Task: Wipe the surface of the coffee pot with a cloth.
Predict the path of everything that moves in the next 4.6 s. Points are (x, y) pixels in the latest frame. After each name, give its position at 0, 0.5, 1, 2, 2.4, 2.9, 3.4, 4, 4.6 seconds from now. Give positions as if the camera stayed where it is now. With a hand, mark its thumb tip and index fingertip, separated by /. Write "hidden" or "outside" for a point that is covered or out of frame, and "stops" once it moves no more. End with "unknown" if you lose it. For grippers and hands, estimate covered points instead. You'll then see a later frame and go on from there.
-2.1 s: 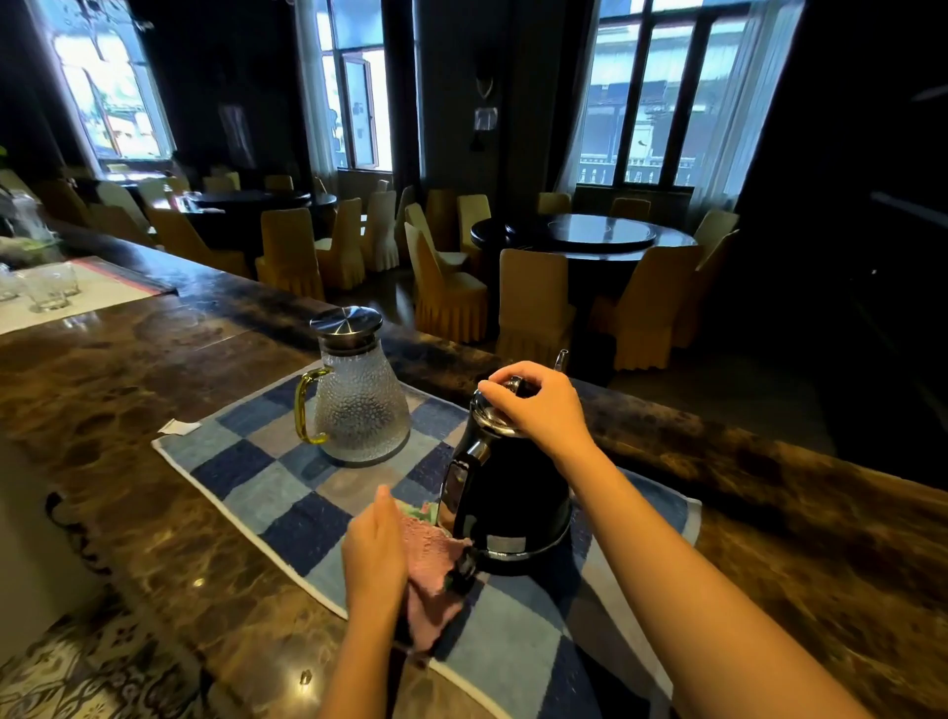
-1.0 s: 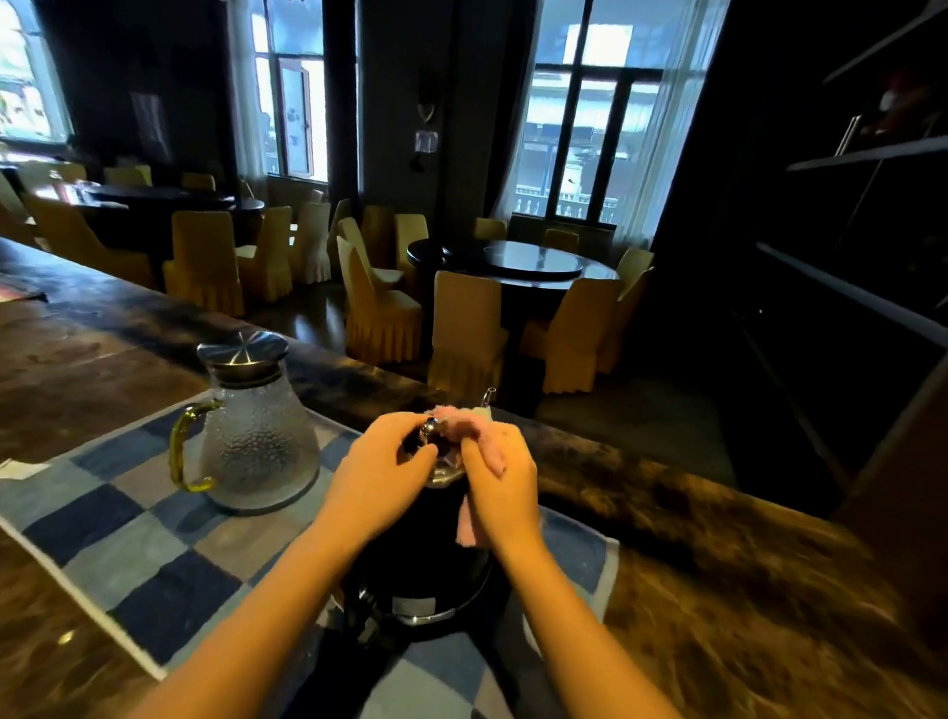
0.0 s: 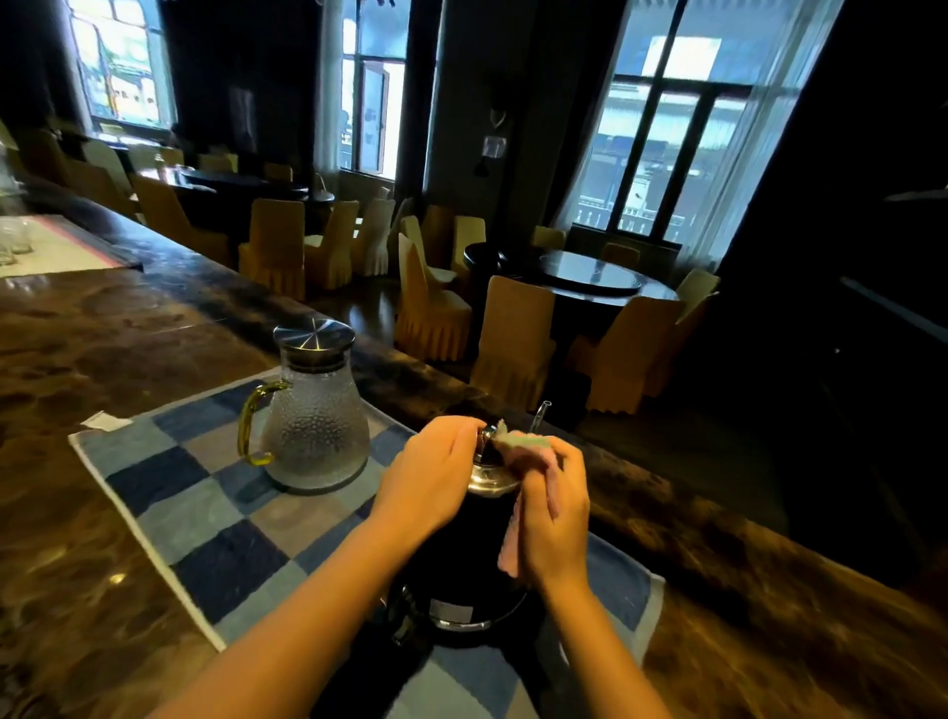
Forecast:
pink and green cleaning cloth: (524, 467) (516, 425) (532, 469) (503, 498) (522, 459) (411, 427) (458, 424) stops
left hand: (468, 424)/(492, 433) (478, 400)/(493, 429) (466, 395)/(483, 429) (463, 406)/(480, 434) (491, 465)/(480, 415) (429, 406)/(420, 396) (469, 424)/(475, 406) (466, 459)/(485, 438) (502, 465)/(492, 412)
right hand: (528, 460)/(516, 433) (511, 424)/(488, 428) (528, 450)/(504, 441) (508, 495)/(509, 457) (511, 431)/(501, 430) (487, 422)/(476, 408) (491, 424)/(484, 403) (506, 403)/(488, 404) (509, 401)/(487, 407)

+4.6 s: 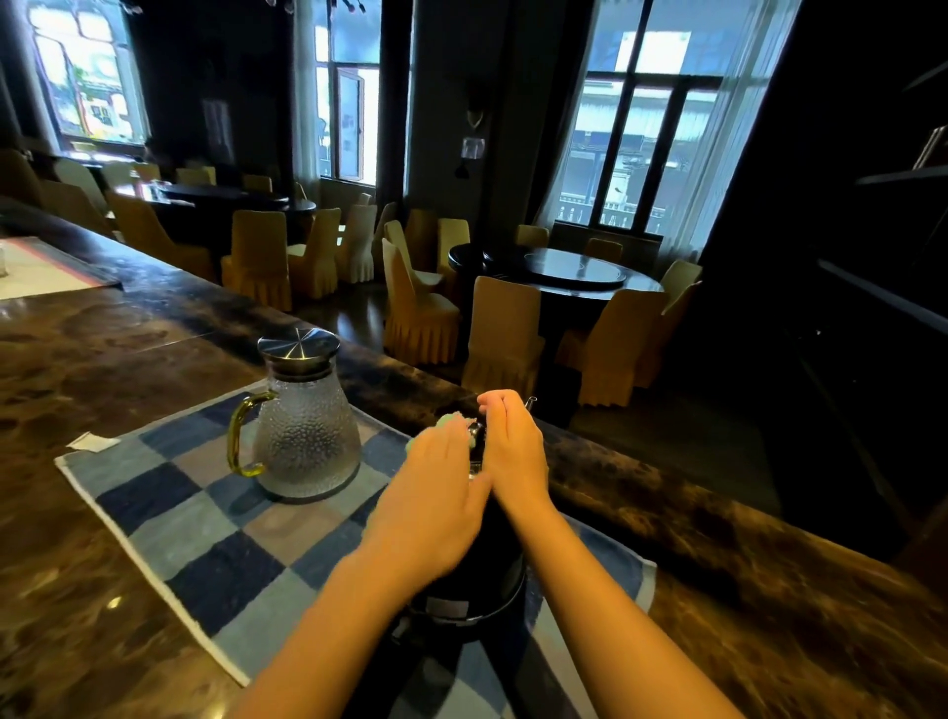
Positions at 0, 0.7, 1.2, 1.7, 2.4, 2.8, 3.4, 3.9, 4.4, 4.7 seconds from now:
pink and green cleaning cloth: (444, 427) (453, 431) (475, 427) (464, 441) (401, 463) (528, 408) (519, 456) (517, 461) (506, 470) (517, 409)
left hand: (489, 461)/(477, 410) (475, 440)/(486, 405) (491, 434)/(503, 395) (474, 476)/(476, 410) (386, 474)/(425, 439) (481, 411)/(480, 375) (490, 503)/(442, 408) (508, 499)/(460, 440) (510, 498)/(468, 434) (511, 497)/(468, 431)
right hand: (495, 398)/(473, 405) (502, 397)/(470, 413) (506, 401)/(483, 416) (512, 397)/(484, 406) (475, 405)/(443, 415) (539, 406)/(542, 378) (520, 482)/(495, 484) (500, 463)/(483, 478) (493, 459)/(480, 465) (518, 404)/(505, 405)

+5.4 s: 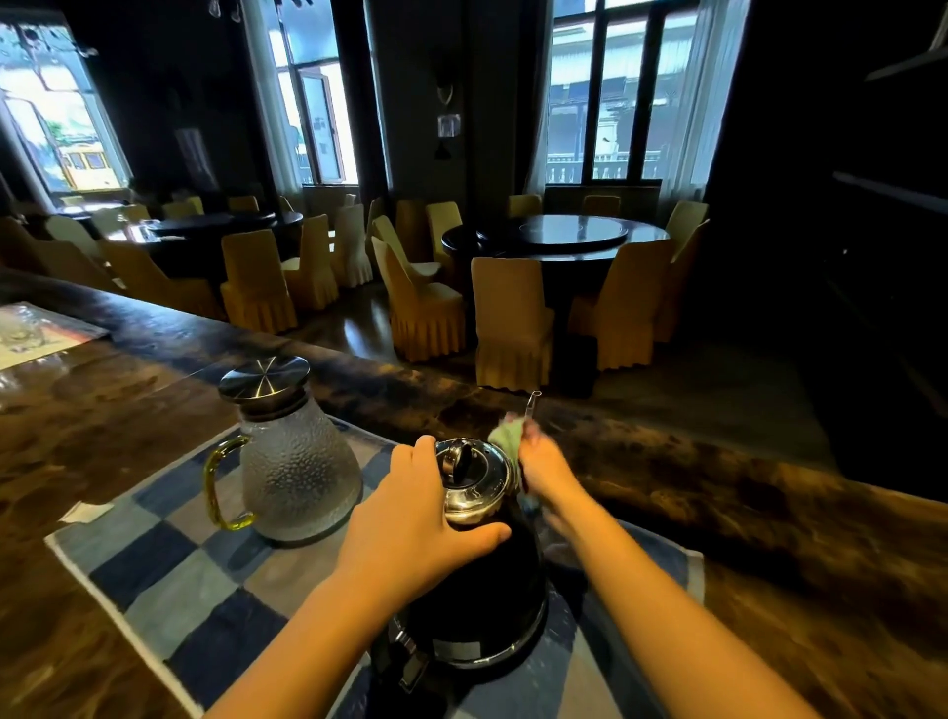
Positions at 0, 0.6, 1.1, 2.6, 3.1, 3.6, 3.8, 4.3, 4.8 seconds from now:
pink and green cleaning cloth: (510, 439) (522, 481) (516, 450) (536, 454) (530, 418) (527, 454) (528, 478) (529, 464) (531, 465)
right hand: (511, 425)/(495, 437) (507, 458)/(488, 476) (511, 443)/(498, 463) (541, 456)/(532, 451) (522, 443)/(526, 422) (524, 427)/(509, 457) (505, 488)/(511, 509) (503, 488)/(508, 481) (507, 479)/(507, 477)

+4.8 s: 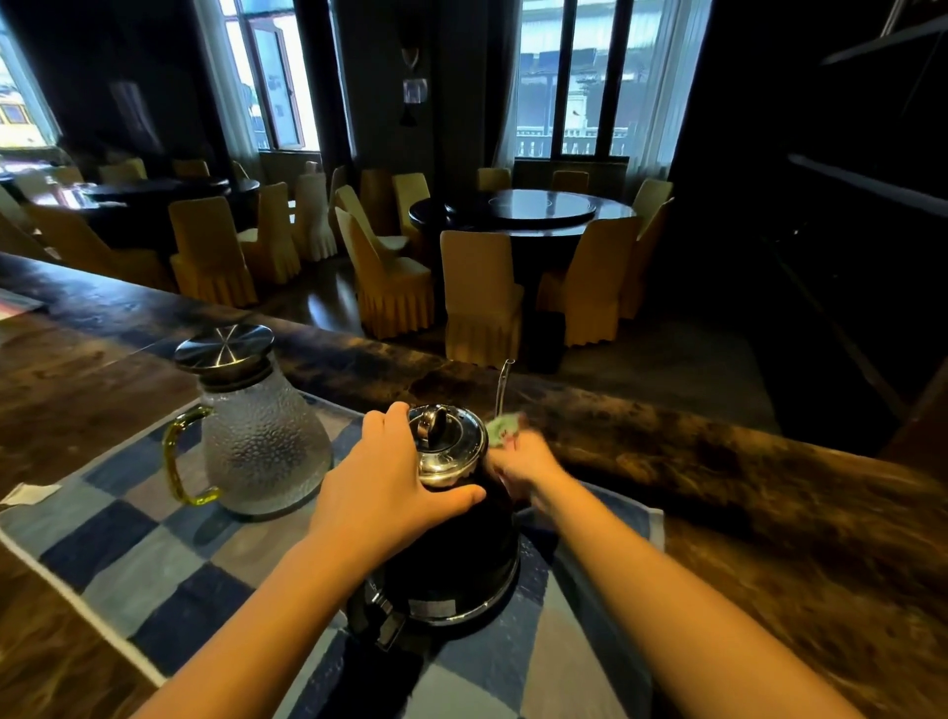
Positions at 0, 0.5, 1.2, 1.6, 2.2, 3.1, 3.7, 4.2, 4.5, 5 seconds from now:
pink and green cleaning cloth: (504, 433) (499, 387) (508, 418) (508, 461) (496, 440) (494, 669) (575, 688) outside outside outside
left hand: (490, 485)/(427, 413) (488, 484)/(425, 421) (487, 485)/(424, 419) (494, 483)/(425, 425) (469, 439)/(423, 422) (463, 467)/(469, 437) (566, 611)/(555, 626) (783, 698)/(777, 692) (760, 640)/(775, 657) (854, 632)/(802, 628)
right hand: (479, 447)/(479, 445) (491, 370)/(488, 373) (483, 430)/(478, 430) (523, 443)/(470, 444) (500, 420)/(472, 421) (483, 624)/(478, 641) (573, 692)/(562, 673) (676, 703)/(685, 650) (867, 657)/(818, 635) outside

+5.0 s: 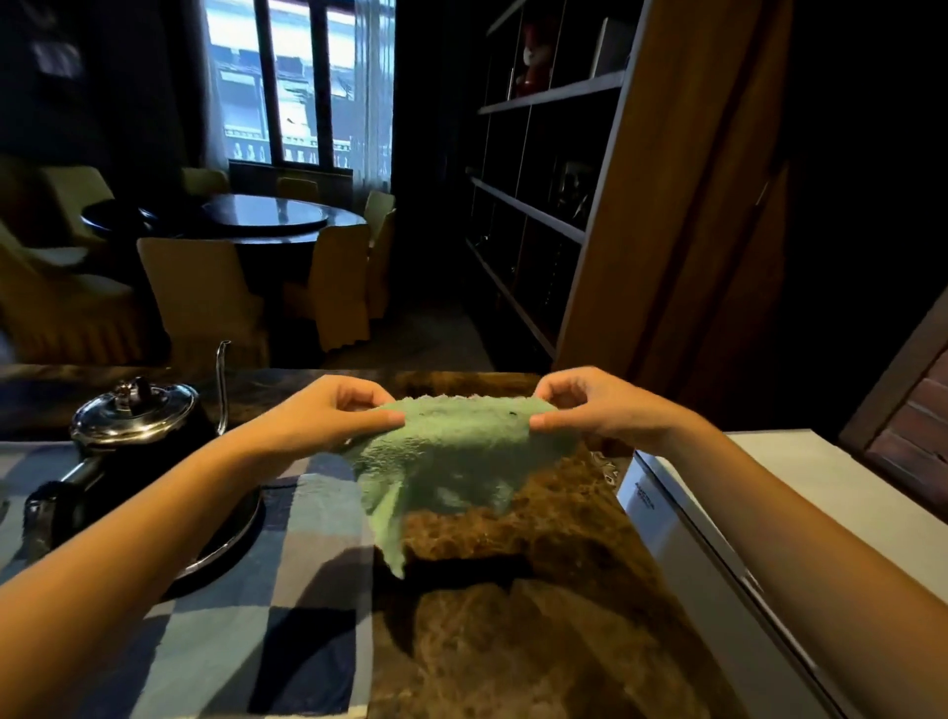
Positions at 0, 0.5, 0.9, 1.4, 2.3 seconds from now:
pink and green cleaning cloth: (452, 452) (455, 516) (481, 465) (494, 476) (468, 545)
left hand: (412, 416)/(403, 432) (454, 427)/(450, 456) (462, 467)/(473, 439) (486, 486)/(493, 447) (429, 489)/(434, 491)
right hand: (524, 426)/(534, 426) (443, 475)/(422, 436) (459, 418)/(468, 404) (476, 419)/(472, 392) (510, 491)/(517, 487)

